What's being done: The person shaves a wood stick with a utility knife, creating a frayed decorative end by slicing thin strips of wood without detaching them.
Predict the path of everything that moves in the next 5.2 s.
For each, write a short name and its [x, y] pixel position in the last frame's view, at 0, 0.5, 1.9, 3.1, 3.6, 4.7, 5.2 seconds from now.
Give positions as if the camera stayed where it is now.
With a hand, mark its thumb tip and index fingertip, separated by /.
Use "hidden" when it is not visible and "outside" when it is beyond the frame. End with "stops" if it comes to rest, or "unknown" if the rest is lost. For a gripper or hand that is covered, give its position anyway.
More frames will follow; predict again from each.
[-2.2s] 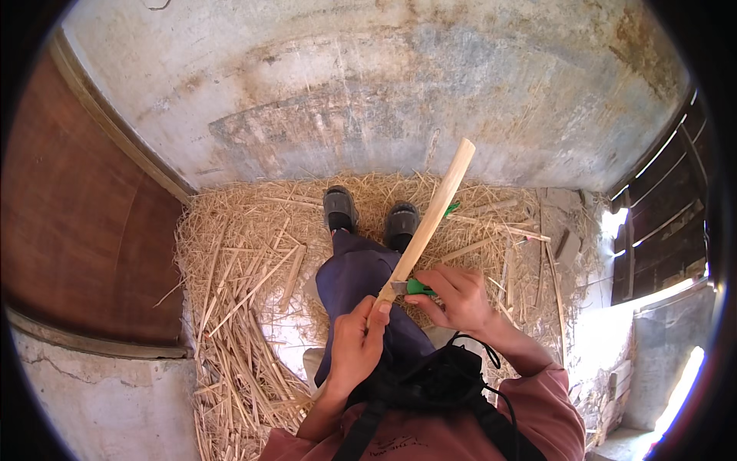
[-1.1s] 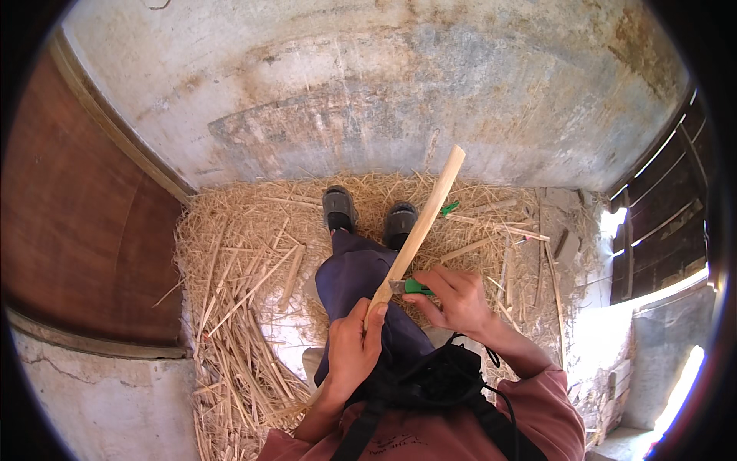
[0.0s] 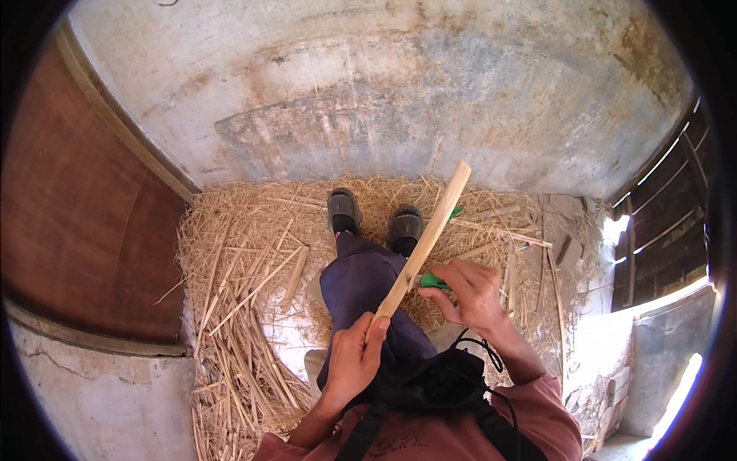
wooden stick with frayed end: [409, 272] [391, 298] [289, 134] [466, 212] [456, 176] [450, 183] [429, 182]
green utility knife: [432, 281] [527, 211] [501, 233] [504, 234] [427, 299] [441, 274] [425, 301]
left hand: [381, 319]/[377, 340] [361, 335]/[352, 347] [307, 191]/[302, 171] [418, 325]/[407, 296] [426, 316]/[410, 278] [410, 308]/[409, 299] [407, 308]/[400, 286]
right hand: [420, 292]/[432, 273] [515, 211]/[523, 205] [476, 226]/[476, 207] [490, 237]/[492, 216] [418, 312]/[430, 287] [432, 283]/[443, 265] [418, 311]/[429, 290]

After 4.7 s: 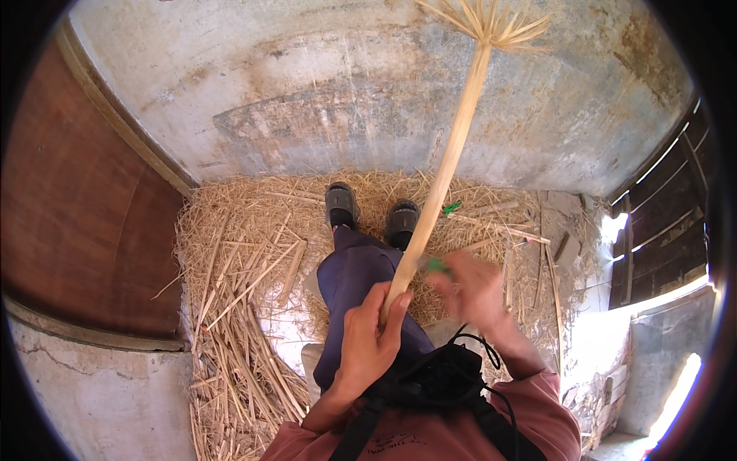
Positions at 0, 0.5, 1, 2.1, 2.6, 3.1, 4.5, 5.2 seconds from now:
wooden stick with frayed end: [446, 175] [424, 174] [441, 173] [442, 178] [442, 188] [441, 187] [446, 180] [445, 194]
green utility knife: [436, 266] [421, 293] [421, 285] [422, 282] [421, 281] [424, 283] stops
left hand: [405, 300]/[404, 292] [403, 301]/[395, 278] [403, 300]/[399, 288] [402, 297]/[403, 288] [400, 295]/[397, 282] [401, 301]/[403, 292] [405, 294]/[410, 284] [398, 300]/[412, 297]
right hand: [427, 275]/[438, 257] [413, 303]/[424, 283] [410, 296]/[424, 277] [411, 294]/[426, 276] stops

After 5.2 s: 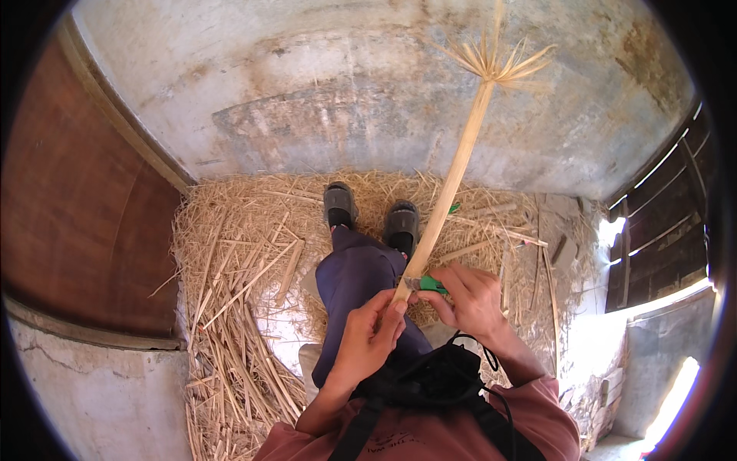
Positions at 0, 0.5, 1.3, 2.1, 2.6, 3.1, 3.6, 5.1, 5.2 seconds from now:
wooden stick with frayed end: [448, 196] [423, 204] [449, 172] [450, 161] [448, 174] [449, 175] [430, 160] [442, 188] [421, 175]
green utility knife: [430, 284] [501, 214] [451, 271] [427, 292] [428, 288] [438, 278] [453, 273] [525, 197] [488, 231]
left hand: [400, 301]/[414, 298] [387, 309]/[394, 305] [394, 273]/[403, 312] [422, 296]/[406, 299] [416, 292]/[400, 299] [411, 295]/[399, 311] [412, 294]/[399, 302] [399, 307]/[391, 319] [405, 300]/[389, 304]
right hand: [416, 295]/[432, 276] [497, 215]/[495, 220] [424, 281]/[427, 261] [417, 303]/[429, 282] [417, 298]/[432, 279] [432, 283]/[441, 266] [436, 280]/[445, 263] [517, 200]/[513, 197] [475, 235]/[478, 231]

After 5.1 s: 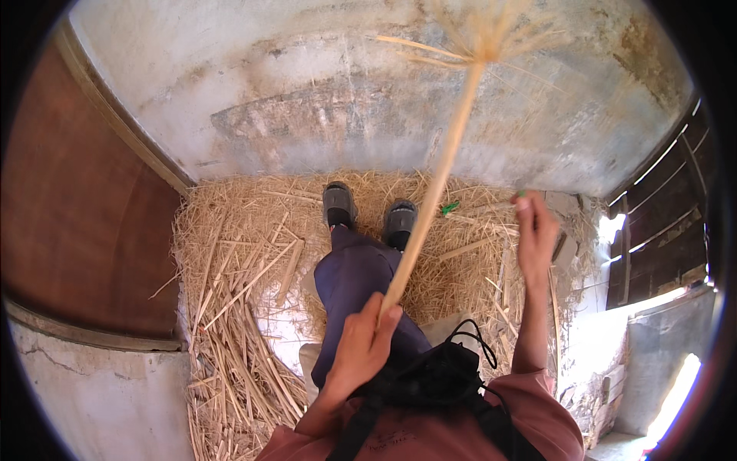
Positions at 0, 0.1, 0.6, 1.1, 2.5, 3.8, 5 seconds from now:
wooden stick with frayed end: [438, 187] [415, 174] [447, 167] [440, 175] [446, 190] [461, 181] [467, 176]
green utility knife: [522, 195] [485, 229] [420, 289] [421, 285] [425, 283] [430, 281] [428, 290]
left hand: [395, 307]/[387, 319] [401, 300]/[385, 303] [409, 293]/[401, 296] [403, 292]/[399, 305] [399, 303]/[407, 294] [406, 303]/[404, 277] [409, 307]/[400, 280]
right hand: [513, 198]/[510, 195] [471, 233]/[474, 230] [409, 301]/[422, 279] [412, 293]/[425, 275] [413, 294]/[427, 275] [416, 294]/[430, 274] [415, 301]/[428, 280]

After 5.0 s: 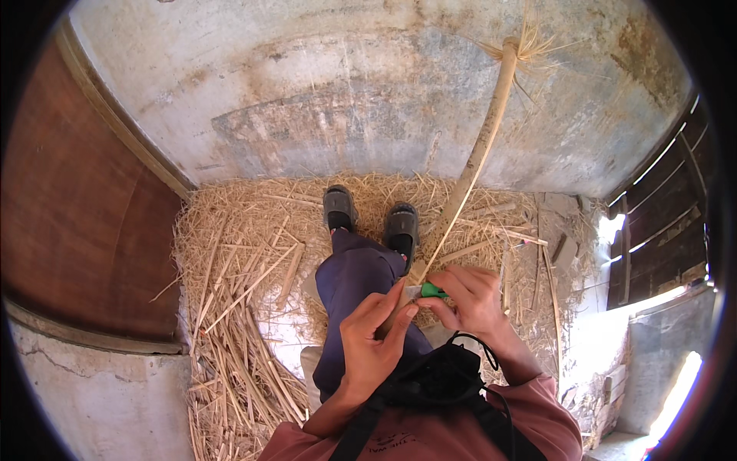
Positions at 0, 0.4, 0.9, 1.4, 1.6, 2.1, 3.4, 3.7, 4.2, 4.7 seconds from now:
wooden stick with frayed end: [469, 177] [466, 196] [461, 175] [456, 186] [451, 188] [440, 198] [447, 185] [441, 186] [452, 217] [447, 200]
green utility knife: [431, 290] [518, 227] [426, 294] [428, 284] [426, 284] [500, 227] [423, 286] [420, 283] [489, 222] [422, 288]
left hand: [412, 307]/[403, 281] [402, 319]/[402, 298] [404, 308]/[411, 298] [403, 307]/[403, 285] [401, 308]/[402, 284] [387, 315]/[396, 300] [418, 297]/[409, 279] [406, 291]/[402, 283] [405, 313]/[406, 305] [412, 307]/[401, 285]
right hand: [418, 302]/[431, 281] [505, 229]/[507, 221] [413, 306]/[427, 286] [415, 296]/[431, 278] [415, 294]/[431, 278] [496, 228]/[493, 229] [416, 299]/[425, 279] [416, 292]/[426, 273] [475, 226]/[483, 219] [415, 298]/[425, 280]

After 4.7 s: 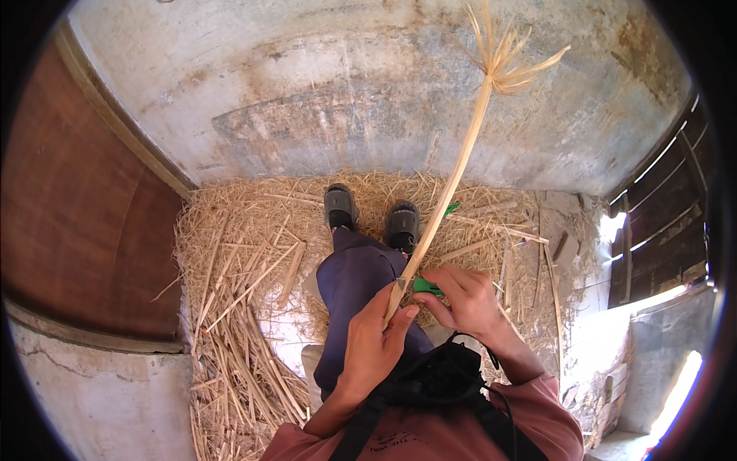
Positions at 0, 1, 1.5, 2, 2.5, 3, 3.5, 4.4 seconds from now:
wooden stick with frayed end: [447, 198] [451, 219] [442, 243] [436, 274] [429, 242] [420, 253] [426, 270] [462, 191]
green utility knife: [423, 286] [442, 268] [476, 226] [500, 198] [503, 251] [527, 246] [548, 242] [439, 284]
left hand: [413, 305]/[402, 284] [399, 314]/[398, 300] [391, 326]/[389, 316] [381, 342]/[382, 336] [379, 319]/[380, 309] [368, 328]/[363, 315] [373, 326]/[369, 315] [407, 302]/[406, 276]
right hand: [416, 297]/[426, 278] [433, 274]/[445, 260] [465, 233]/[472, 224] [503, 198]/[497, 210] [510, 224]/[488, 224] [541, 224]/[524, 206] [573, 221]/[554, 210] [426, 298]/[436, 275]

